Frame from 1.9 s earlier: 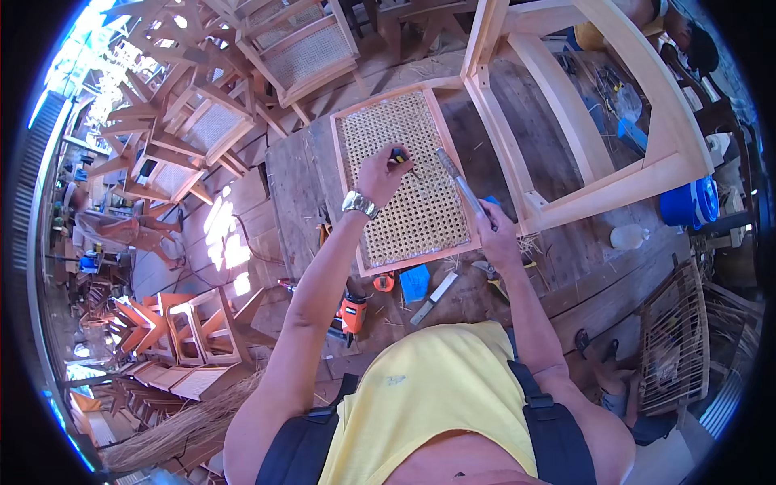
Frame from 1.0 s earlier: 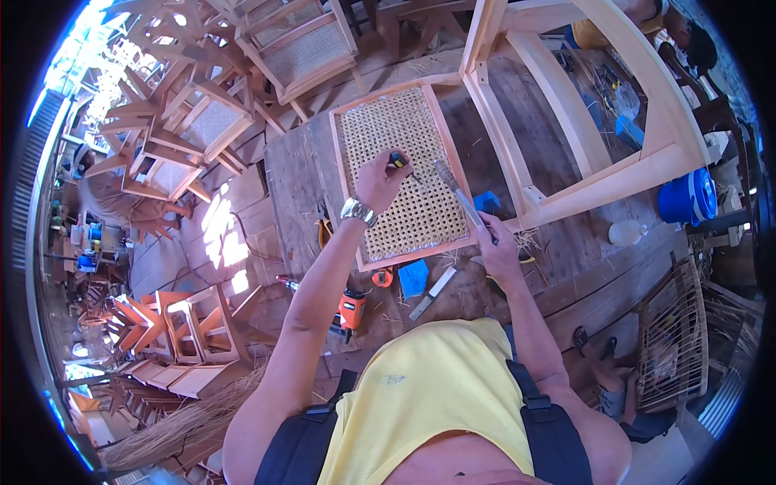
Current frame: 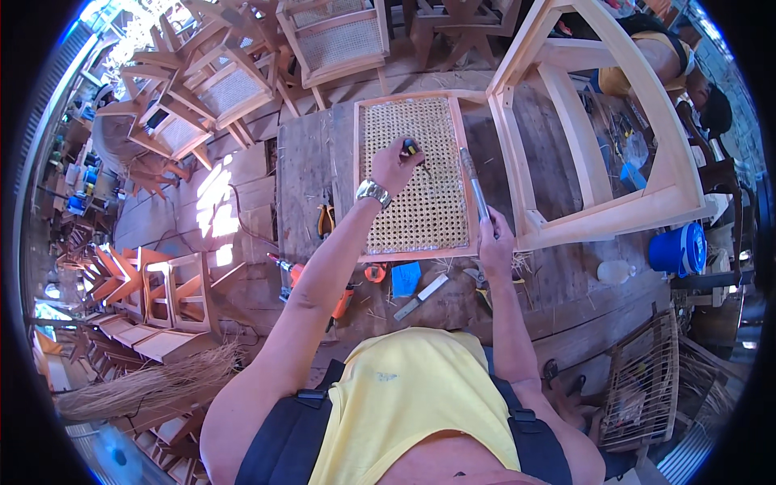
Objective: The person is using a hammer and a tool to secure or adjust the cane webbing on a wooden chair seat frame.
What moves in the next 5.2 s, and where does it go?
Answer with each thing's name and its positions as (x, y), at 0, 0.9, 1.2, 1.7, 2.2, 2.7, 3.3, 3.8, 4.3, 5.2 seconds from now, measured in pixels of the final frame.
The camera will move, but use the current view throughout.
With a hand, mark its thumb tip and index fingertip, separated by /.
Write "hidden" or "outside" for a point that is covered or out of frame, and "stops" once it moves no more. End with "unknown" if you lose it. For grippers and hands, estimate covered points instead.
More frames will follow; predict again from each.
metal-handled hammer: (478, 193) (479, 208) (462, 217) (463, 220) (476, 216) (475, 228) (484, 227) (487, 231) (484, 233) (481, 248)
black and yellow screwdriver: (416, 155) (419, 167) (430, 169) (427, 175) (423, 179) (424, 182) (427, 198) (436, 198) (429, 186) (421, 203)
left hand: (421, 156)/(414, 149) (424, 168)/(418, 158) (434, 173)/(428, 163) (431, 180)/(426, 170) (430, 186)/(425, 175) (429, 187)/(425, 178) (432, 202)/(429, 190) (438, 203)/(434, 195) (437, 193)/(431, 179) (430, 212)/(424, 200)
right hand: (484, 218)/(483, 207) (489, 234)/(485, 225) (479, 238)/(476, 228) (480, 243)/(478, 232) (482, 242)/(483, 229) (483, 251)/(482, 240) (489, 252)/(487, 241) (491, 257)/(488, 248) (492, 257)/(489, 246) (488, 273)/(486, 261)

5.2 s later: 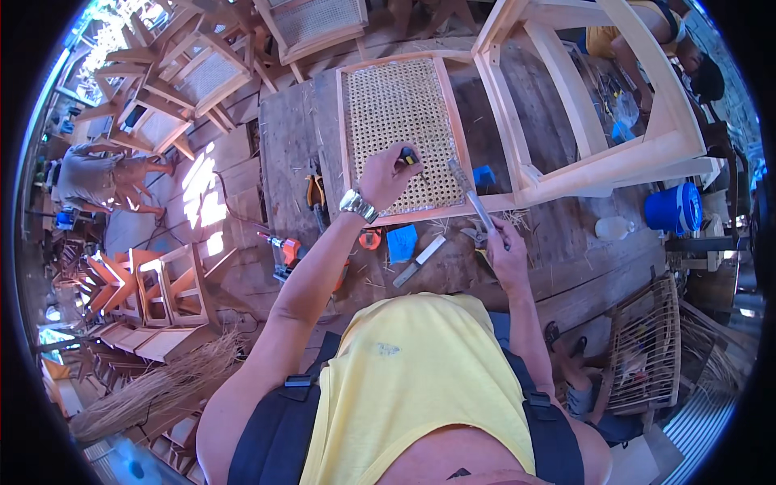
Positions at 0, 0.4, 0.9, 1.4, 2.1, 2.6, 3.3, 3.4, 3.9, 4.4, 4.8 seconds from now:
metal-handled hammer: (478, 205) (480, 210) (488, 198) (457, 180) (474, 183) (478, 187) (485, 173) (479, 154) (416, 150) (429, 133) (458, 108)
black and yellow screwdriver: (412, 162) (411, 173) (392, 141) (420, 136) (414, 147) (410, 152) (382, 131) (378, 104) (394, 94) (385, 76) (398, 72)
left hand: (422, 171)/(414, 159) (417, 180)/(414, 169) (396, 144)/(391, 136) (424, 142)/(419, 132) (421, 152)/(416, 143) (418, 156)/(412, 146) (395, 143)/(389, 134) (386, 106)/(380, 99) (403, 95)/(395, 88) (392, 76)/(383, 71) (407, 75)/(398, 69)
right hand: (487, 230)/(484, 218) (490, 239)/(487, 227) (497, 231)/(494, 221) (477, 200)/(473, 189) (484, 211)/(479, 202) (484, 216)/(481, 207) (490, 209)/(489, 197) (488, 181)/(487, 173) (435, 168)/(432, 160) (443, 150)/(444, 143) (468, 127)/(468, 122)

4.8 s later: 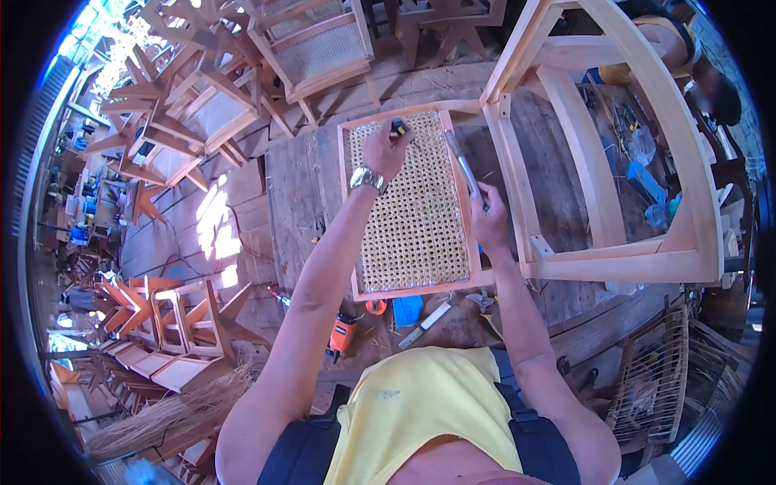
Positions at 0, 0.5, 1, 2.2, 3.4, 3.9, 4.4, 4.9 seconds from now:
metal-handled hammer: (467, 171) (476, 192) (483, 198) (479, 189) (452, 186) (471, 179) (465, 169) (470, 160)
black and yellow screwdriver: (403, 132) (410, 169) (418, 164) (380, 151) (412, 134) (405, 128) (412, 132) (399, 111)
left hand: (412, 136)/(403, 128) (417, 171)/(410, 162) (427, 168)/(417, 155) (388, 146)/(379, 143) (418, 138)/(409, 126) (415, 133)/(406, 125) (420, 134)/(411, 124) (406, 113)/(395, 107)
right hand: (476, 193)/(477, 185) (486, 217)/(484, 208) (492, 222)/(490, 214) (489, 215)/(488, 205) (469, 207)/(470, 197) (477, 201)/(476, 191) (471, 191)/(471, 181) (475, 182)/(475, 173)

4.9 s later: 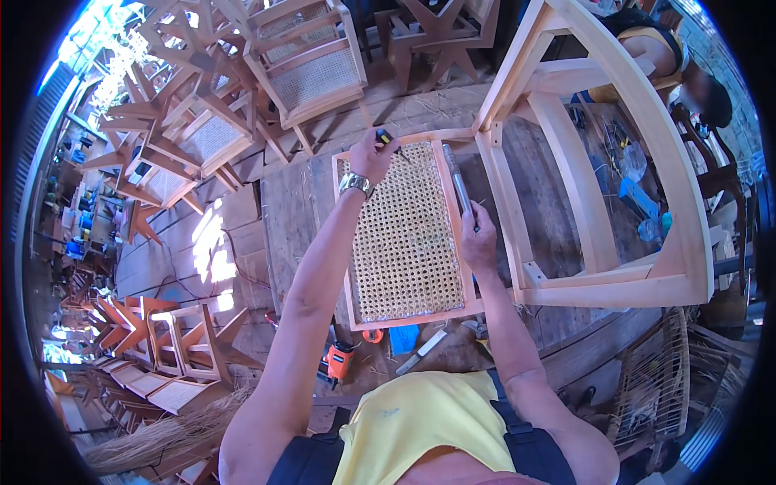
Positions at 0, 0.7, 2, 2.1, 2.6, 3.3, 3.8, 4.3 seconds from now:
metal-handled hammer: (461, 189) (449, 183) (444, 177) (436, 190) (450, 187) (418, 211) (455, 226) (475, 228)
black and yellow screwdriver: (389, 142) (386, 139) (398, 152) (397, 154) (398, 155) (387, 160) (393, 167) (391, 181)
left hand: (396, 143)/(385, 138) (395, 138)/(383, 132) (405, 154)/(397, 146) (403, 155)/(396, 147) (404, 157)/(396, 150) (395, 163)/(388, 153) (399, 169)/(392, 160) (397, 181)/(390, 172)
right hand: (466, 211)/(466, 201) (456, 201)/(456, 193) (451, 199)/(451, 192) (448, 206)/(448, 198) (457, 206)/(456, 195) (428, 231)/(428, 221) (465, 249)/(463, 239) (484, 251)/(482, 241)

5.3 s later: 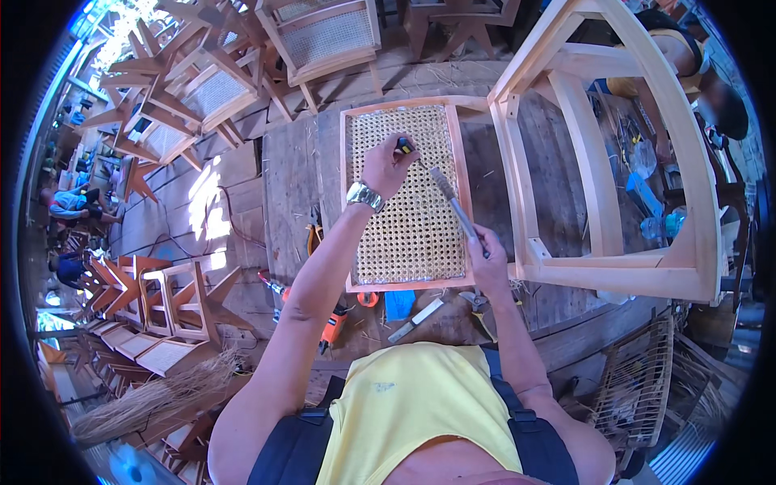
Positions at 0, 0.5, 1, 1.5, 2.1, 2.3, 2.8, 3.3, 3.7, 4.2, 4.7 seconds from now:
metal-handled hammer: (460, 213) (418, 231) (425, 222) (418, 217) (468, 213) (488, 225) (481, 214) (424, 248) (428, 246) (416, 258) (455, 244)
black and yellow screwdriver: (410, 152) (408, 155) (404, 154) (405, 151) (394, 149) (411, 166) (407, 161) (400, 172) (398, 181) stops
left hand: (416, 155)/(410, 146) (417, 161)/(410, 150) (416, 160)/(408, 148) (413, 154)/(406, 144) (406, 152)/(399, 142) (417, 169)/(412, 157) (413, 165)/(405, 155) (409, 176)/(400, 166) (409, 184)/(401, 173) stops
right hand: (471, 239)/(469, 226) (436, 258)/(435, 246) (443, 244)/(442, 231) (436, 236)/(434, 225) (477, 242)/(474, 230) (494, 252)/(491, 239) (490, 243)/(485, 232) (442, 268)/(440, 258) (441, 266)/(440, 255) (434, 279)/(431, 267) (465, 266)/(464, 253)

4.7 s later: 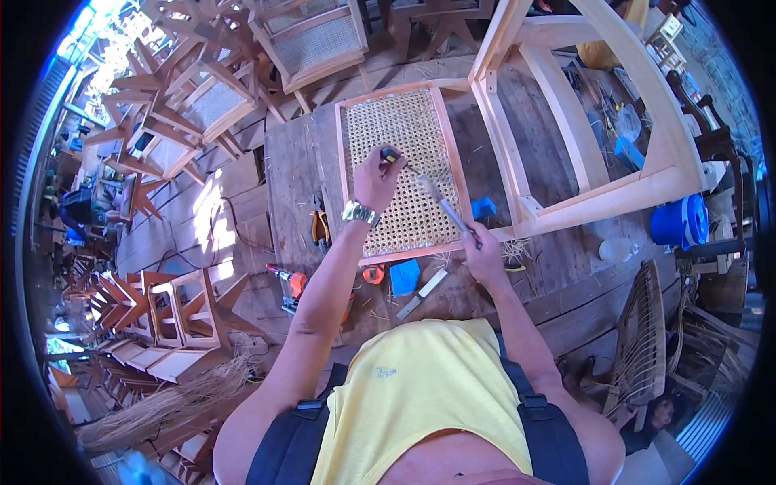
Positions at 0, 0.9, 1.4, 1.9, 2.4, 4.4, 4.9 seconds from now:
metal-handled hammer: (451, 212) (469, 182) (477, 193) (475, 194) (476, 200) (486, 232) (486, 228)
black and yellow screwdriver: (395, 160) (414, 140) (404, 154) (418, 165) (412, 164) (420, 190) (421, 192)
left hand: (402, 162)/(396, 153) (421, 144)/(411, 132) (413, 157)/(405, 149) (424, 167)/(417, 158) (420, 168)/(413, 158) (424, 195)/(422, 183) (426, 197)/(424, 185)
right hand: (463, 232)/(462, 221) (478, 203)/(476, 194) (487, 217)/(485, 206) (483, 221)/(482, 208) (485, 225)/(486, 213) (491, 257)/(486, 245) (492, 254)/(491, 239)

